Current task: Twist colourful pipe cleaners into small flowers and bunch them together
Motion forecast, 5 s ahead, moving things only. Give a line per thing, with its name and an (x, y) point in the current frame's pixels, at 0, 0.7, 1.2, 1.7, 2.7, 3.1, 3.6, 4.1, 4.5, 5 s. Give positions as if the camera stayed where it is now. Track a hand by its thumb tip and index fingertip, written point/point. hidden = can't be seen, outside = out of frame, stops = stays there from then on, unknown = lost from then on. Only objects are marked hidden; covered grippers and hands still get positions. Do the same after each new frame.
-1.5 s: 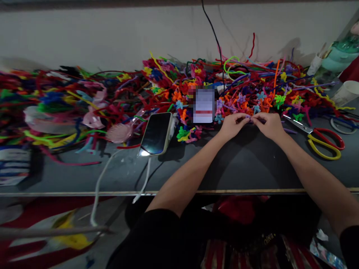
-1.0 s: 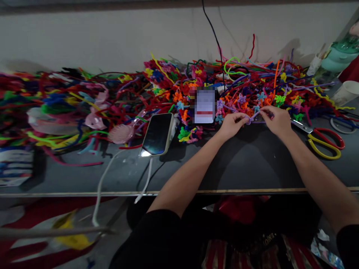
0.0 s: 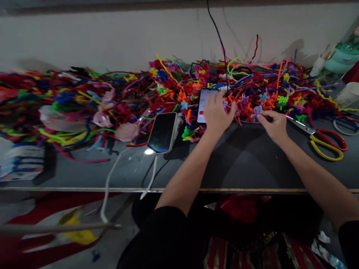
purple pipe cleaner flower: (257, 112) (252, 116) (255, 116) (255, 125) (253, 125) (253, 127) (252, 125) (253, 121) (253, 121) (252, 118)
left hand: (235, 103)/(228, 97) (222, 102)/(207, 99) (220, 101)/(205, 95) (247, 121)/(254, 119) (250, 123)/(252, 122) (252, 124)/(251, 123) (251, 119)/(250, 124) (252, 122)/(252, 122) (253, 121)/(252, 123) (252, 118)/(250, 120)
right hand: (257, 116)/(255, 116) (255, 119)/(253, 119) (256, 117)/(254, 118) (256, 125)/(255, 127) (254, 125)/(254, 126) (253, 127)/(253, 128) (254, 124)/(253, 126) (254, 122)/(253, 123) (257, 116)/(256, 117) (255, 119)/(249, 120)

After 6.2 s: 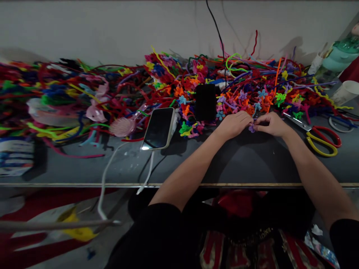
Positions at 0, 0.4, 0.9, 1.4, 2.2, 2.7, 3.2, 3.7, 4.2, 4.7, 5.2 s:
purple pipe cleaner flower: (252, 127) (249, 122) (250, 121) (247, 121) (253, 121) (250, 117) (253, 120) (252, 119) (252, 113) (254, 121) (253, 126)
left hand: (251, 123)/(251, 122) (246, 120)/(247, 122) (249, 117)/(250, 119) (249, 115)/(250, 117) (250, 120)/(250, 119) (250, 115)/(247, 118) (252, 122)/(250, 122) (252, 119)/(249, 118) (251, 114)/(250, 113) (247, 119)/(252, 117) (250, 124)/(250, 124)
right hand: (252, 129)/(252, 129) (252, 122)/(253, 124) (250, 121)/(249, 123) (249, 122)/(249, 125) (250, 122)/(250, 123) (258, 113)/(253, 113) (261, 112)/(257, 111) (253, 118)/(249, 119) (252, 114)/(251, 115) (254, 121)/(254, 127) (252, 127)/(253, 128)

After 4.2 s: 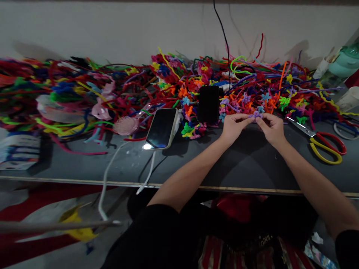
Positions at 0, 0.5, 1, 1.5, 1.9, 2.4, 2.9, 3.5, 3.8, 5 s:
purple pipe cleaner flower: (256, 117) (257, 125) (256, 129) (252, 123) (253, 122) (252, 122) (252, 120) stops
left hand: (254, 117)/(253, 117) (250, 123)/(255, 121) (253, 127)/(253, 128) (250, 120)/(249, 123) (255, 118)/(251, 122) (253, 118)/(250, 123) (251, 118)/(250, 119) (255, 116)/(250, 123) (257, 119)/(252, 122) (254, 116)/(250, 122)
right hand: (255, 118)/(254, 119) (257, 125)/(257, 131) (255, 130)/(256, 131) (253, 123)/(253, 124) (253, 122)/(256, 126) (252, 121)/(252, 123) (252, 120)/(255, 124) (257, 119)/(257, 126) (260, 116)/(258, 123) (254, 120)/(254, 120)

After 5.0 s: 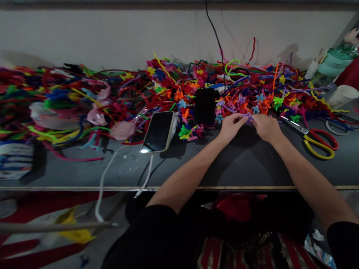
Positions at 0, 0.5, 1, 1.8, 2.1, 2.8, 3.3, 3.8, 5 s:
left hand: (249, 116)/(245, 121) (249, 117)/(245, 123) (249, 115)/(245, 120) (250, 119)/(246, 126) (250, 123)/(247, 128) (247, 124)/(247, 129) (249, 120)/(247, 123) (248, 118)/(246, 118) (246, 120)/(247, 123)
right hand: (250, 120)/(249, 119) (250, 120)/(250, 122) (251, 118)/(252, 123) (248, 122)/(250, 122) (249, 124)/(250, 123) (251, 126)/(251, 129) (249, 125)/(251, 124) (252, 124)/(251, 126) (249, 123)/(248, 124)

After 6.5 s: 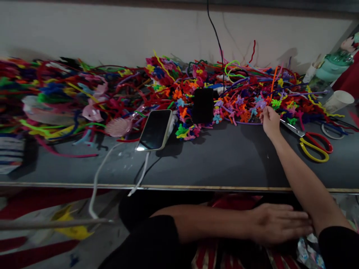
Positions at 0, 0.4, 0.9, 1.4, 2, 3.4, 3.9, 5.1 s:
purple pipe cleaner flower: (262, 113) (248, 113) (243, 119) (242, 122) (241, 123) (243, 125) (244, 120) (244, 123)
left hand: (286, 236)/(309, 237) (244, 115)/(243, 112) (244, 118)/(241, 126) (244, 120)/(242, 127) (244, 120)/(241, 128) (245, 124)/(243, 128) (244, 120)/(242, 119) (243, 119)/(240, 118)
right hand: (264, 106)/(259, 114) (250, 117)/(247, 121) (245, 122)/(245, 121) (245, 124)/(246, 127) (244, 124)/(245, 125) (246, 125)/(244, 125) (247, 121)/(245, 122) (241, 129)/(245, 131)

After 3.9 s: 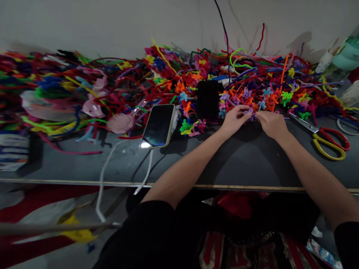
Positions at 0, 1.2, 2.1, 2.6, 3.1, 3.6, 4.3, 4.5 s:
left hand: (251, 114)/(250, 114) (251, 114)/(248, 112) (251, 114)/(249, 115) (254, 117)/(250, 118) (253, 122)/(252, 122) (252, 121)/(250, 122) (250, 114)/(249, 113) (251, 118)/(251, 117)
right hand: (256, 116)/(253, 117) (249, 124)/(253, 127) (253, 115)/(252, 112) (255, 119)/(252, 120) (254, 127)/(253, 123) (251, 126)/(252, 122) (252, 114)/(252, 117) (256, 117)/(253, 122)

